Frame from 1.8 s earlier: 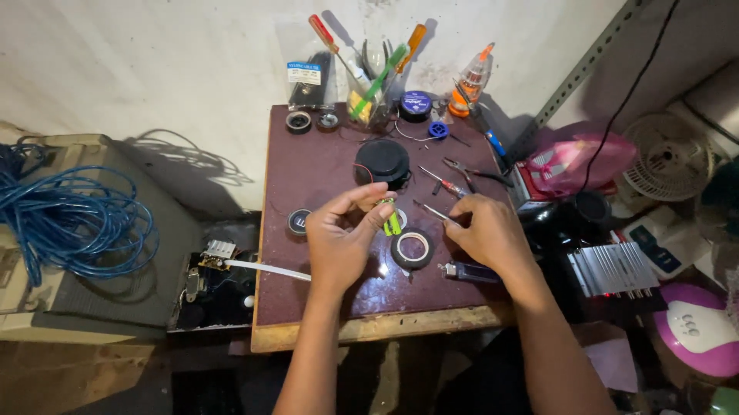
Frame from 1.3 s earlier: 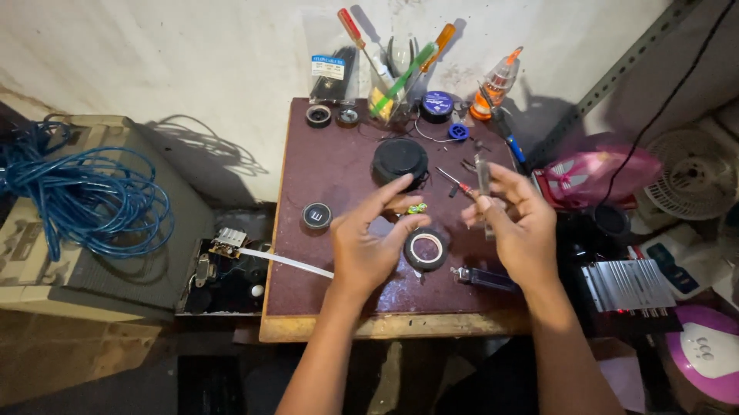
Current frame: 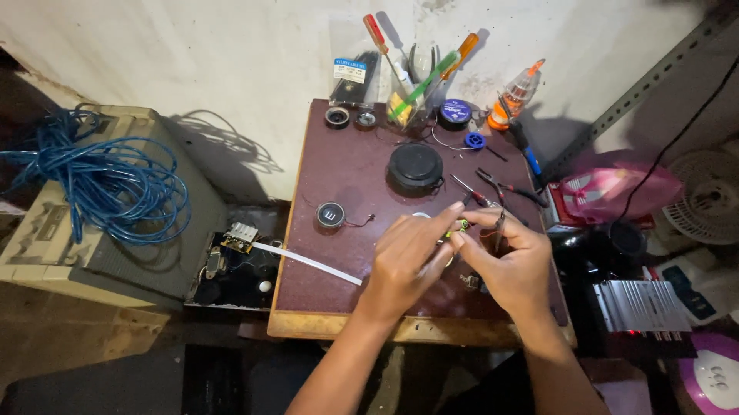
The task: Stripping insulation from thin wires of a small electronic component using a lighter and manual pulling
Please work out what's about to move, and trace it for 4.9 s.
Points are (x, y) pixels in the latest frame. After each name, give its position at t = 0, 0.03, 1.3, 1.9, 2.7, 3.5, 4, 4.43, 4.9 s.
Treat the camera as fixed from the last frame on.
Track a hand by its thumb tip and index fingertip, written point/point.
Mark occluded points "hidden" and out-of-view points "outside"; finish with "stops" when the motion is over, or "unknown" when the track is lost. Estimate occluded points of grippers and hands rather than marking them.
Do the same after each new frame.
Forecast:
small green battery pack with thin wires: (455, 228) (455, 228) (399, 202) (428, 222) (440, 227) (443, 227) (448, 231) stops
slim metal utility knife: (499, 232) (499, 232) (469, 228) (473, 235) stops
left hand: (459, 232)/(465, 209) (460, 233)/(464, 207) (422, 207)/(411, 180) (447, 227)/(444, 209) (455, 234)/(454, 217) (457, 238)/(449, 212) (461, 242)/(453, 216) (462, 242)/(452, 224) (465, 244)/(454, 224)
right hand: (455, 234)/(462, 218) (455, 234)/(463, 218) (480, 235)/(472, 223) (459, 225)/(465, 209) (466, 224)/(460, 222) (466, 223)/(461, 220) (467, 221)/(463, 219) (465, 225)/(460, 220) (472, 224)/(469, 222)

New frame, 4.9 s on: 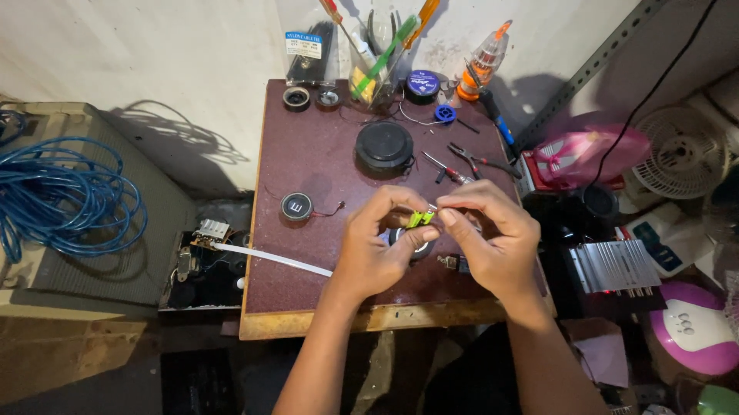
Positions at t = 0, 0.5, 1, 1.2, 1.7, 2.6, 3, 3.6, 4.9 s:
small green battery pack with thin wires: (420, 219) (422, 218) (420, 217) (401, 202) (377, 189) (421, 221) (388, 192) (407, 203) (348, 192)
left hand: (438, 228)/(425, 207) (440, 230)/(424, 206) (439, 230)/(422, 204) (424, 208)/(401, 187) (396, 193)/(374, 179) (437, 234)/(423, 209) (409, 201)/(384, 181) (433, 215)/(405, 188) (345, 186)/(363, 145)
right hand: (444, 206)/(440, 204) (444, 205)/(435, 206) (440, 208)/(437, 204) (446, 199)/(442, 194) (417, 237)/(407, 232) (442, 203)/(440, 204) (455, 198)/(448, 189) (441, 204)/(437, 196) (459, 189)/(448, 192)

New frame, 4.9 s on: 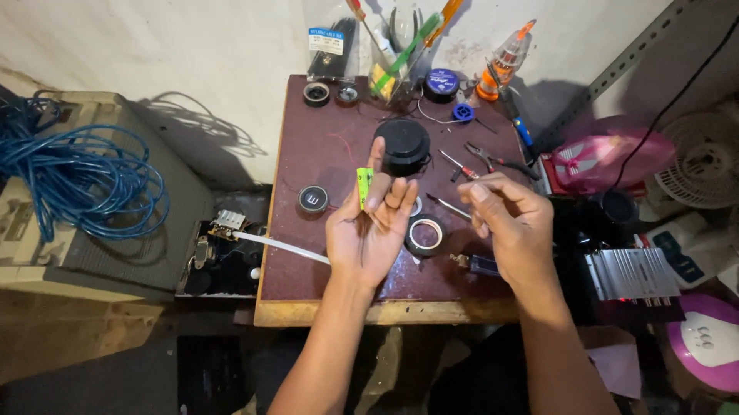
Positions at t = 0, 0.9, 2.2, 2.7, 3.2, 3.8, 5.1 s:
small green battery pack with thin wires: (365, 187) (439, 199) (440, 217) (426, 206) (435, 200) stops
left hand: (363, 181)/(381, 142) (433, 201)/(443, 178) (442, 204)/(445, 188) (423, 194)/(402, 169) (431, 202)/(412, 172) (436, 202)/(425, 178) (448, 208)/(440, 187)
right hand: (475, 188)/(464, 190) (458, 203)/(454, 196) (474, 192)/(469, 182) (431, 227)/(428, 212) (438, 216)/(437, 209) (436, 214)/(438, 208) (443, 215)/(444, 202)

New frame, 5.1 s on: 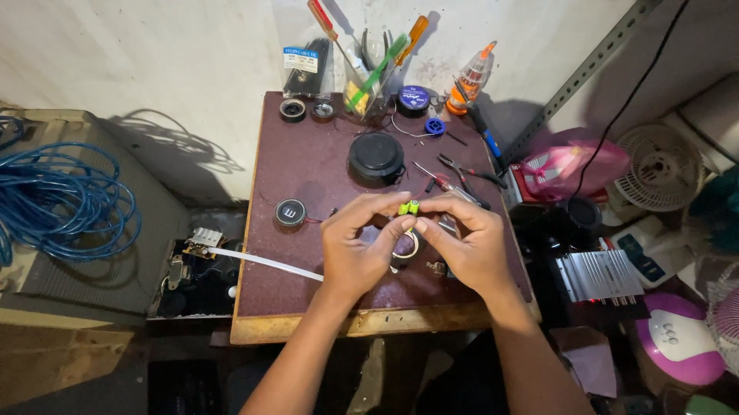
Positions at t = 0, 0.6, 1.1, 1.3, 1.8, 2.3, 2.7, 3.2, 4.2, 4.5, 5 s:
small green battery pack with thin wires: (409, 210) (409, 216) (417, 222) (415, 223) (415, 224) (417, 226) (419, 231) (407, 234) (386, 231) stops
slim metal utility knife: hidden hidden hidden hidden hidden hidden hidden hidden (428, 218) (437, 202) (421, 228)
left hand: (419, 215)/(410, 195) (418, 217)/(414, 202) (426, 224)/(421, 209) (425, 224)/(422, 210) (423, 225)/(418, 210) (424, 227)/(420, 211) (423, 231)/(419, 210) (409, 220)/(416, 214) (391, 213)/(399, 211) stops
right hand: (415, 222)/(416, 210) (414, 221)/(413, 209) (433, 209)/(429, 209) (432, 211)/(429, 213) (430, 208)/(427, 213) (433, 211)/(431, 215) (436, 208)/(432, 211) (428, 211)/(425, 212) (430, 220)/(426, 212) (435, 205)/(434, 197) (422, 229)/(412, 224)

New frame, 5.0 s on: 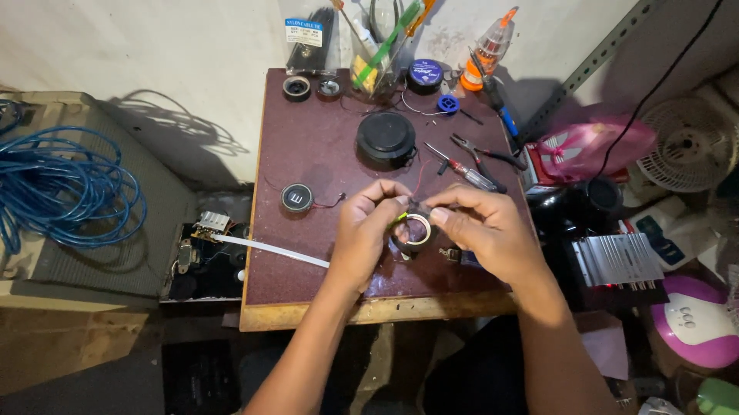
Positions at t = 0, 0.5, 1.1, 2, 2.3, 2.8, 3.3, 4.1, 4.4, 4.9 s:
slim metal utility knife: (434, 214) (434, 213) (440, 209) (470, 205) (471, 200) (471, 200) (471, 198) (441, 215) (442, 212) (443, 209)
left hand: (406, 199)/(414, 195) (405, 200)/(411, 196) (405, 197)/(409, 193) (420, 212)/(426, 205) (417, 208)/(424, 202) (413, 213)/(422, 212) (412, 207)/(418, 206) (409, 205)/(414, 201) stops
right hand: (436, 216)/(425, 211) (438, 213)/(424, 212) (426, 206)/(417, 195) (433, 198)/(434, 195) (435, 195)/(436, 193) (434, 195)/(435, 194) (444, 192)/(435, 184) (432, 206)/(416, 210) (429, 203)/(412, 200) (435, 198)/(419, 195)

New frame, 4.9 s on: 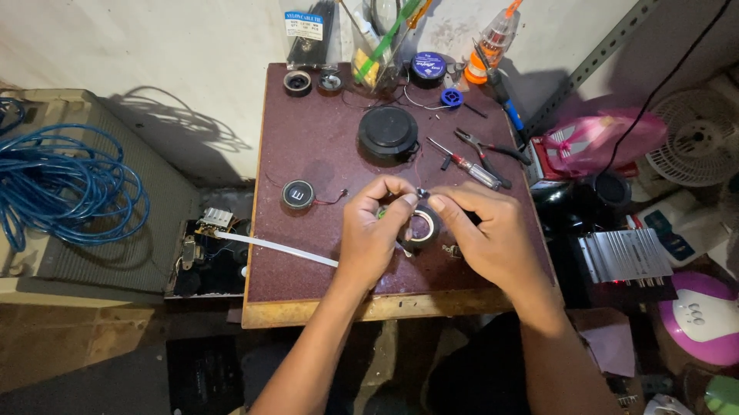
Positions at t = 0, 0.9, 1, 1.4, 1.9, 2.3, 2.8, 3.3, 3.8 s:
right hand: (437, 194)/(421, 191) (443, 197)/(428, 197) (443, 198)/(426, 196) (443, 200)/(425, 197) (445, 200)/(425, 199) (444, 204)/(424, 198) (441, 201)/(422, 192) (431, 208)/(424, 184) (431, 205)/(425, 196)

